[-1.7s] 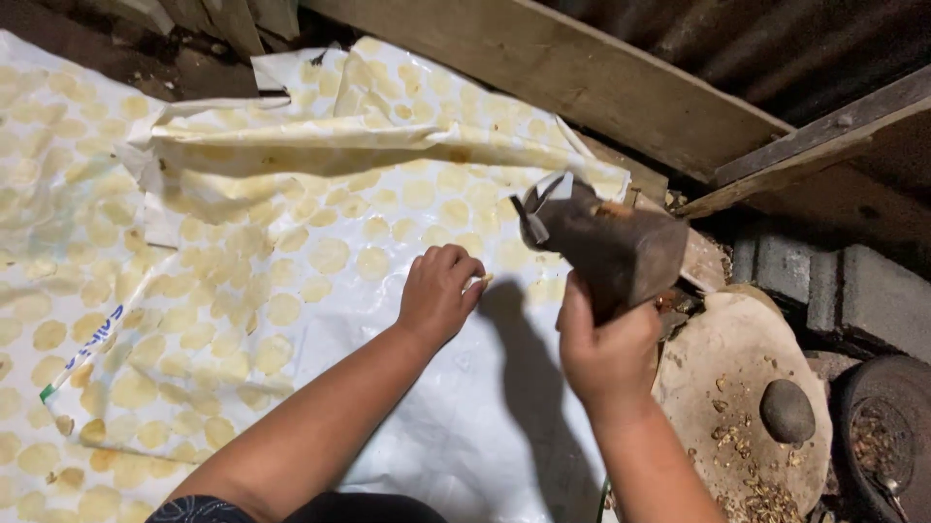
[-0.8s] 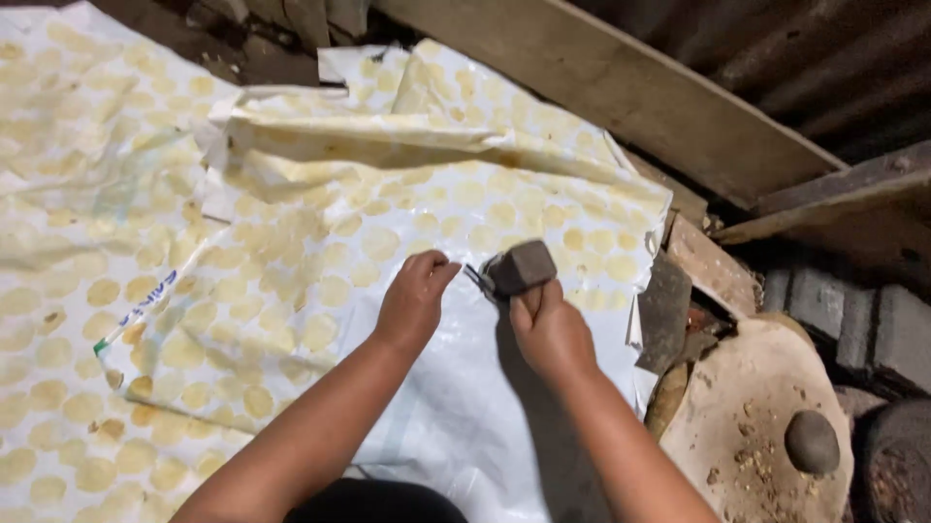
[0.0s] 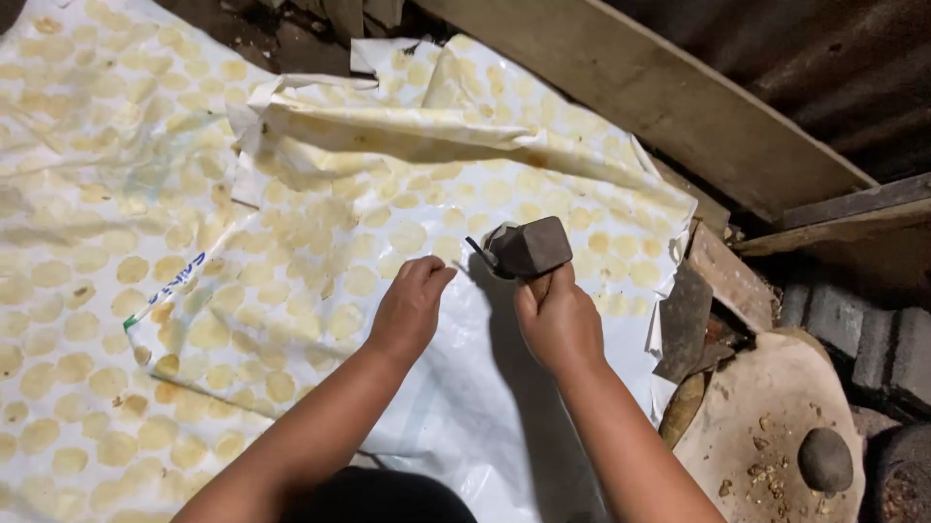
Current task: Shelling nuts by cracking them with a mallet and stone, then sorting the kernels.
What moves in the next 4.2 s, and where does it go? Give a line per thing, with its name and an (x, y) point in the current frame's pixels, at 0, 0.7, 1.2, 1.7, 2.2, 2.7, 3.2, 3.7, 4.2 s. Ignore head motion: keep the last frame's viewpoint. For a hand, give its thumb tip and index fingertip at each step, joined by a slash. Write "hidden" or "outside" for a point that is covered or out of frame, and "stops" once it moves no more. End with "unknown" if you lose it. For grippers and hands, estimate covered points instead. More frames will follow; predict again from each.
metal mallet with wooden handle: (532, 256) (489, 245) (488, 235) (535, 322) (552, 399) (581, 400) (598, 365) (618, 355) (618, 355)
white plastic sheet with yellow discs: (429, 276) (429, 276) (429, 276) (429, 276) (477, 253) (518, 257) (498, 263) (514, 256) (514, 256)
left hand: (441, 282)/(453, 272) (410, 253)/(420, 220) (413, 247)/(430, 229) (422, 254)/(437, 238) (505, 105)/(532, 156) (520, 130)/(544, 142) (601, 193)/(592, 184) (462, 452)/(483, 436) unknown
right hand: (530, 283)/(553, 272) (492, 277)/(514, 271) (487, 266)/(511, 265) (531, 350)/(547, 349) (551, 434)/(571, 406) (573, 439)/(582, 409) (589, 401)/(604, 380) (664, 423)/(681, 400) outside

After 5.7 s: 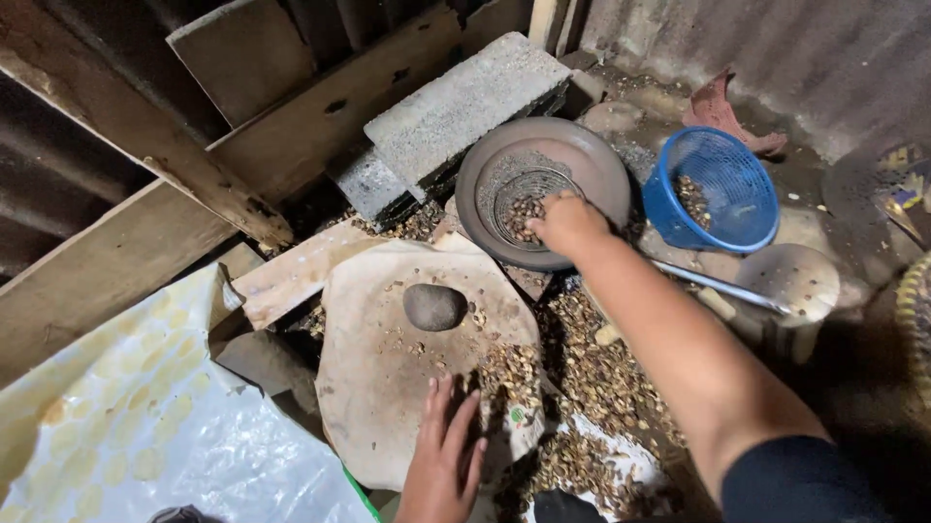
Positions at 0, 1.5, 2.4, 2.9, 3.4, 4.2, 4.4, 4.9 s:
rounded grey stone: (433, 307) (487, 347) (443, 368) (405, 387) (429, 365) (412, 373) (410, 380) (399, 394)
left hand: (484, 443)/(475, 394) (422, 400)/(420, 381) (397, 400)/(391, 388) (409, 408)/(384, 382) (394, 414)/(389, 401) (390, 417)/(380, 398) (387, 409)/(382, 400) (387, 425)/(370, 403)
right hand: (532, 220)/(552, 210) (480, 368)/(471, 328) (433, 386)/(435, 352) (410, 397)/(395, 367) (423, 381)/(422, 348) (408, 389)/(400, 353) (408, 393)/(397, 361) (403, 409)/(387, 377)

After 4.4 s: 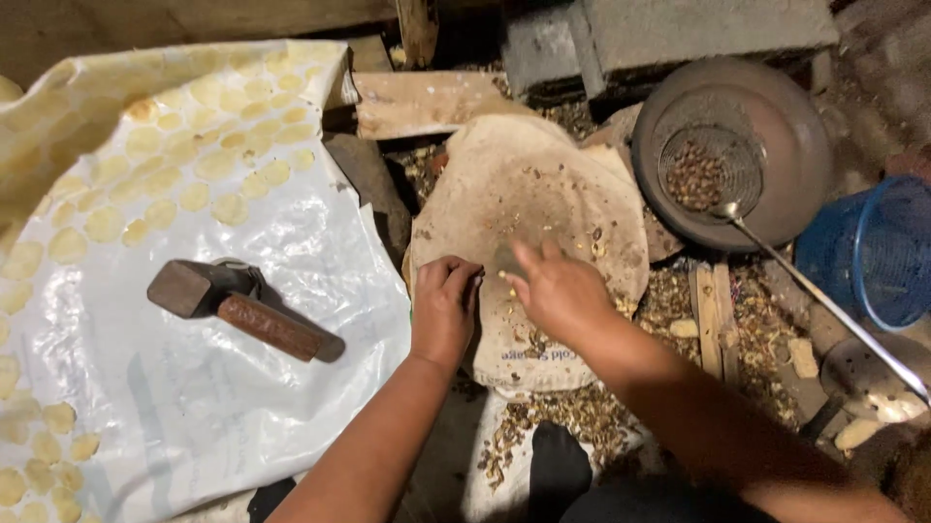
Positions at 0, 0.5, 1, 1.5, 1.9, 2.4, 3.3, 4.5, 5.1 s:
rounded grey stone: (516, 263) (505, 271) (525, 275) (518, 256) (508, 259) (505, 261) (499, 264) (511, 256) (486, 271)
left hand: (482, 278)/(483, 268) (476, 293)/(471, 264) (494, 272)/(487, 265) (472, 275)/(474, 261) (488, 279)/(477, 260) (466, 279)/(465, 268) (462, 286)/(464, 269) (471, 273)/(469, 267) (454, 279)/(457, 260)
right hand: (514, 275)/(515, 238) (507, 286)/(503, 248) (524, 295)/(524, 259) (515, 271)/(522, 236) (510, 283)/(508, 243) (502, 278)/(504, 243) (500, 277)/(497, 244) (510, 268)/(516, 234) (492, 288)/(479, 249)

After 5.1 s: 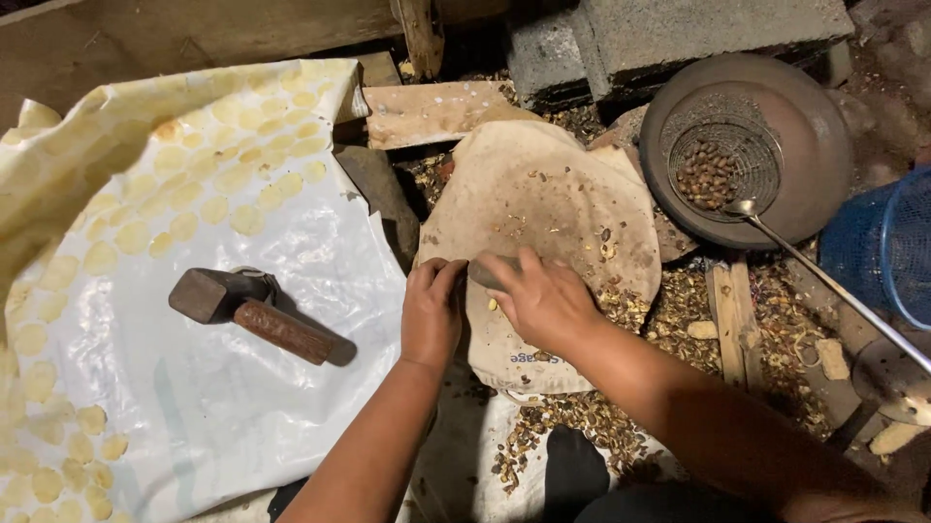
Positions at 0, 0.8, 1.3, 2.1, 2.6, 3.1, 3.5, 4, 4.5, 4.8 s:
rounded grey stone: (495, 272) (474, 268) (484, 259) (558, 231) stops
split wooden stick: (736, 327) (736, 327) (736, 327) (736, 327) (736, 327) (736, 327) (736, 327) (739, 349) (743, 329) (738, 343)
left hand: (463, 279)/(465, 261) (471, 295)/(438, 250) (473, 294)/(450, 248) (476, 295)/(454, 248) (477, 297)/(455, 250) (534, 335)/(525, 314) (532, 310)/(552, 308) (512, 332)/(515, 362) (501, 332)/(506, 362) (501, 329)/(507, 359)
right hand: (499, 287)/(486, 249) (475, 286)/(462, 248) (489, 271)/(478, 235) (502, 264)/(500, 260) (538, 304)/(532, 297) (563, 302)/(568, 293) (575, 326)/(569, 300) (726, 375)/(780, 339) (729, 339)/(784, 294) (694, 374)/(699, 372)

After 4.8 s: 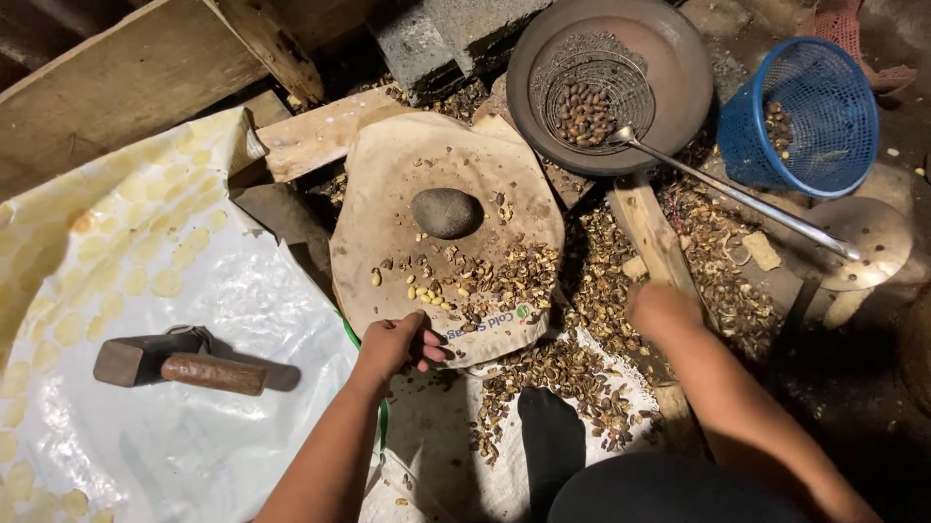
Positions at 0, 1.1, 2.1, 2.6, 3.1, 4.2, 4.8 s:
left hand: (420, 313)/(435, 340) (417, 317)/(435, 337) (400, 312)/(411, 304) (427, 291)/(432, 290) (427, 291)/(431, 284) (396, 274)/(380, 268) (373, 289)/(383, 282)
right hand: (629, 303)/(636, 300) (640, 271)/(673, 219) (636, 242)/(638, 238) (467, 285)/(471, 274) (491, 267)/(485, 265) (454, 278)/(455, 276) (430, 298)/(422, 293)

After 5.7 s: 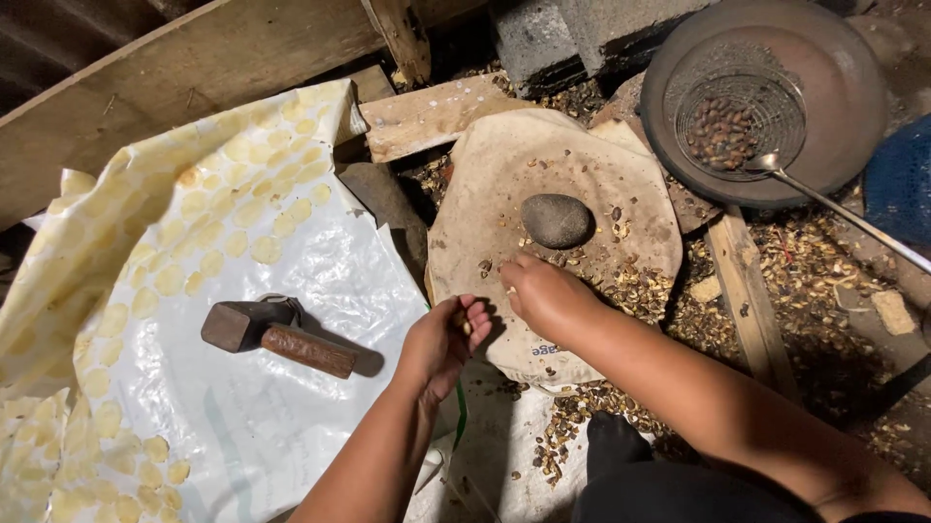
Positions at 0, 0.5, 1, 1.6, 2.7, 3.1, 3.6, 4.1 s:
metal mallet with wooden handle: (272, 337) (272, 337) (272, 337) (333, 227) (279, 202) (252, 208) (269, 227) (280, 237)
handful of pale nut kernels: (468, 325) (386, 352) outside hidden hidden hidden hidden hidden
left hand: (456, 298)/(475, 298) (384, 302)/(414, 280) outside (302, 246)/(305, 241) (256, 271)/(245, 263) (264, 267)/(258, 247) (250, 284)/(248, 275) (225, 274)/(220, 259)
right hand: (512, 292)/(504, 286) outside/(676, 460) (325, 413)/(341, 364) (329, 271)/(377, 251) (285, 235)/(326, 228) (254, 241)/(297, 235) (269, 264)/(316, 237) (284, 272)/(321, 254)

